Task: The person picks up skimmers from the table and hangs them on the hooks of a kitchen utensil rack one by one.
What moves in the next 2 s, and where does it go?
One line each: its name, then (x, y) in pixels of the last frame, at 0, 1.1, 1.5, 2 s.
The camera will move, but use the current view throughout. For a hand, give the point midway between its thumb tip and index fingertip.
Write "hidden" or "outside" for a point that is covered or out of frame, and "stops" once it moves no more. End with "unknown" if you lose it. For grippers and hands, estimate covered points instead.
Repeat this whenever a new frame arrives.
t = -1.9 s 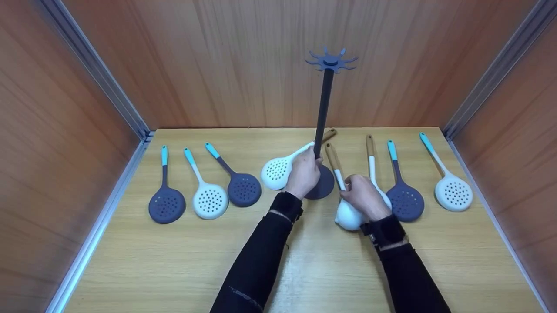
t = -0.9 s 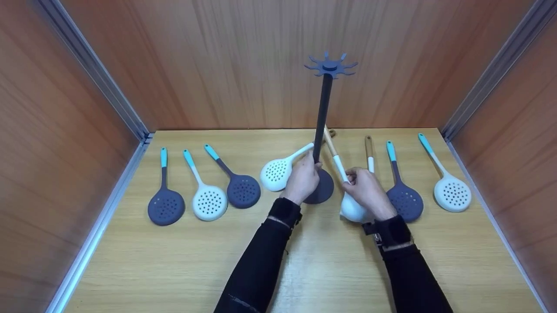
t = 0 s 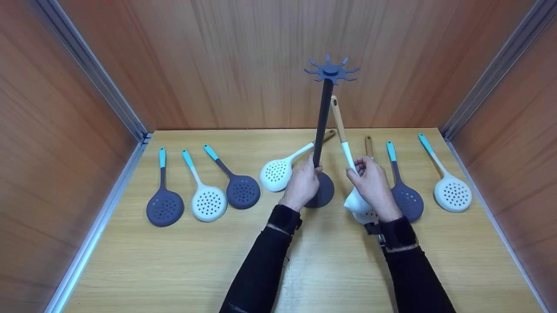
white ladle with wooden handle: (350, 159) (360, 147) (356, 142) (357, 131)
right hand: (347, 167) (354, 155) (351, 148) (352, 136)

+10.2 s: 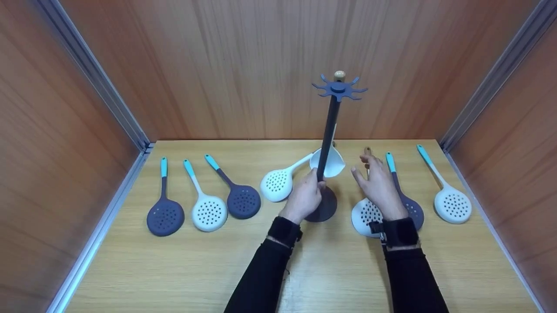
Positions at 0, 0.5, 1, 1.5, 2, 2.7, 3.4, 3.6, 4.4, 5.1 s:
white skimmer with wooden handle: (370, 190) (370, 190) (370, 190) (370, 190) (371, 186) (371, 182) (372, 174) (372, 172) (377, 163) (382, 158)
right hand: (354, 162) (358, 166) (361, 175) (362, 179) (362, 180) (364, 178) (367, 169) (367, 167) (371, 160) (377, 157)

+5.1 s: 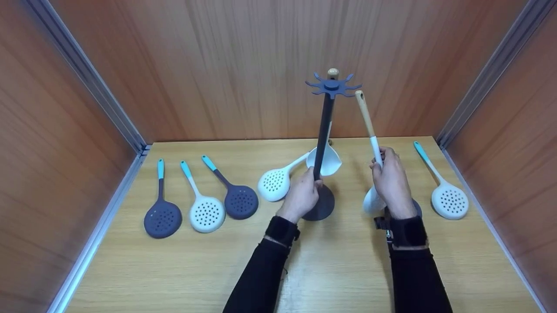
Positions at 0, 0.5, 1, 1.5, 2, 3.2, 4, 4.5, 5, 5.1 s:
white skimmer with wooden handle: (378, 156) (381, 152) (383, 151) (382, 148) (381, 148) (385, 142) (379, 140) (377, 142) (373, 145) (369, 145)
right hand: (374, 155) (378, 154) (379, 152) (378, 151) (377, 150) (381, 141) (377, 140) (373, 141) (369, 144) (367, 145)

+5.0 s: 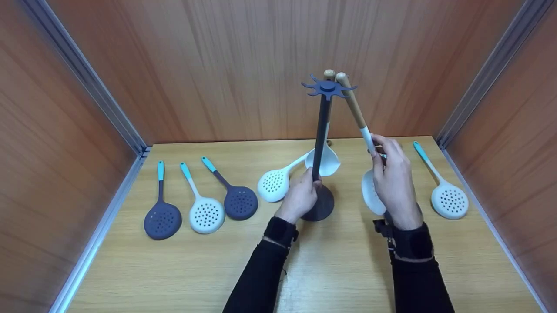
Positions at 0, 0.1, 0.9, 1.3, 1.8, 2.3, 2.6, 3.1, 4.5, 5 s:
white skimmer with wooden handle: (371, 145) (367, 146) (359, 148) (352, 146) (349, 143) stops
right hand: (367, 144) (365, 145) (355, 150) (349, 153) (345, 157) (346, 155) (353, 155) (368, 158) (380, 176) (382, 178)

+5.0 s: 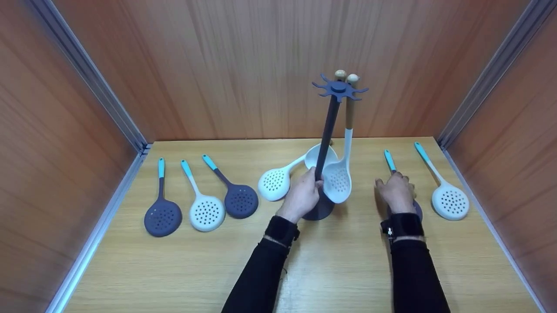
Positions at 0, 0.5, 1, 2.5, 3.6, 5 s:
dark skimmer with turquoise handle: (399, 187) (397, 185) (396, 180) (397, 160) (402, 148) (403, 147)
right hand: (383, 179) (382, 179) (383, 176) (390, 156) (396, 147) (398, 149)

